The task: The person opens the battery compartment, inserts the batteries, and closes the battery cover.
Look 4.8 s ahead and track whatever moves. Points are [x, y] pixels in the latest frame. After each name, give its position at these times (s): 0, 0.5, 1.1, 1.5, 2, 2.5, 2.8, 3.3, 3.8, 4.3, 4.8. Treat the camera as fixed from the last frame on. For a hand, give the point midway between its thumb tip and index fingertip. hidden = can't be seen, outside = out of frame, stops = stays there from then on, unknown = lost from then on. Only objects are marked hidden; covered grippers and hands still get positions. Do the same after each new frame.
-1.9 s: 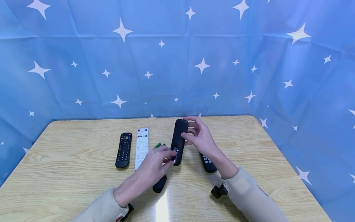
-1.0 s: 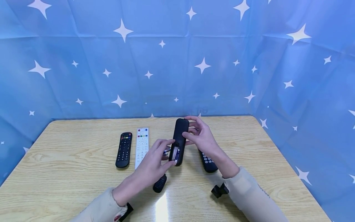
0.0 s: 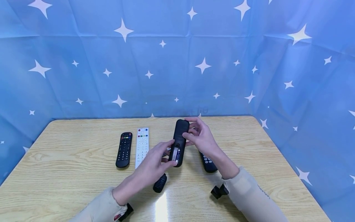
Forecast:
left hand: [180, 151] [180, 151] [180, 151] [179, 152] [176, 149] [171, 154] [170, 157] [168, 160] [170, 163] [173, 155] [179, 152]

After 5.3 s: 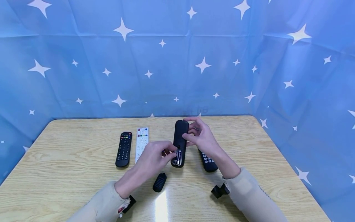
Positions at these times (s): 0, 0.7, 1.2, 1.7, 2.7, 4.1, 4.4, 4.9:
blue and silver battery: [176, 154] [176, 155] [175, 155] [174, 156] [174, 157] [173, 159] stops
left hand: [181, 153] [180, 152] [180, 149] [177, 145] [180, 148] [178, 149] stops
right hand: [188, 127] [187, 126] [186, 127] [186, 127] [185, 127] [182, 129] stops

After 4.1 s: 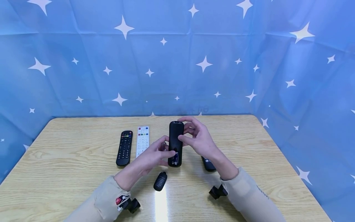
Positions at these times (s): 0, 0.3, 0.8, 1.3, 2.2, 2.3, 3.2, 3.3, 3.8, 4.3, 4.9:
left hand: [179, 149] [180, 149] [179, 150] [179, 150] [179, 151] [179, 151] [180, 150] [180, 150] [175, 163] [169, 175] [168, 179]
right hand: [183, 128] [182, 129] [181, 130] [181, 130] [180, 132] [180, 133] [184, 128] [184, 128] [188, 126] stops

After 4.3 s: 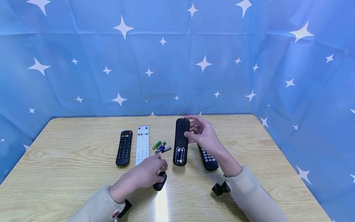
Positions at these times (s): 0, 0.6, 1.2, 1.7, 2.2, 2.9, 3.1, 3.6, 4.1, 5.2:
black battery cover: [160, 181] [159, 181] [163, 179] [168, 174] [173, 165] [177, 158] stops
left hand: [169, 175] [167, 178] [171, 175] [176, 171] [179, 161] [182, 153] [182, 153] [181, 153] [182, 154] [179, 148]

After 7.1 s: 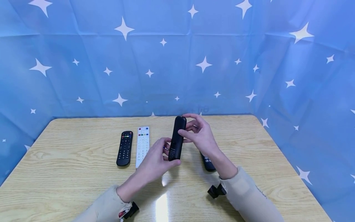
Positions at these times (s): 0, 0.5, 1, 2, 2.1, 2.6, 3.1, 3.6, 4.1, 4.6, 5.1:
black remote with rounded ends: [177, 139] [175, 138] [178, 138] [184, 149] [184, 150] [189, 156] stops
left hand: [180, 151] [180, 149] [183, 149] [173, 153] [172, 153] [165, 148] [155, 145] [151, 145] [151, 144] [151, 145] [152, 139]
right hand: [185, 123] [184, 124] [183, 124] [184, 132] [184, 134] [188, 139] [188, 142] [188, 145] [188, 137] [185, 140] [183, 140]

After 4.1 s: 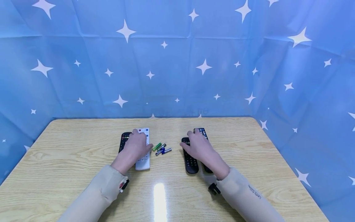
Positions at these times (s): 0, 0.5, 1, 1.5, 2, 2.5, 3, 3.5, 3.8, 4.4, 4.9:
white remote control: [143, 149] [143, 149] [146, 146] [154, 142] [157, 140] [161, 138] [161, 136] [160, 136] [159, 136] [160, 133] [161, 132]
left hand: [151, 145] [151, 146] [152, 140] [156, 132] [160, 130] [162, 128] [162, 125] stops
right hand: [188, 138] [185, 141] [183, 142] [180, 142] [172, 147] [167, 148] [168, 144] stops

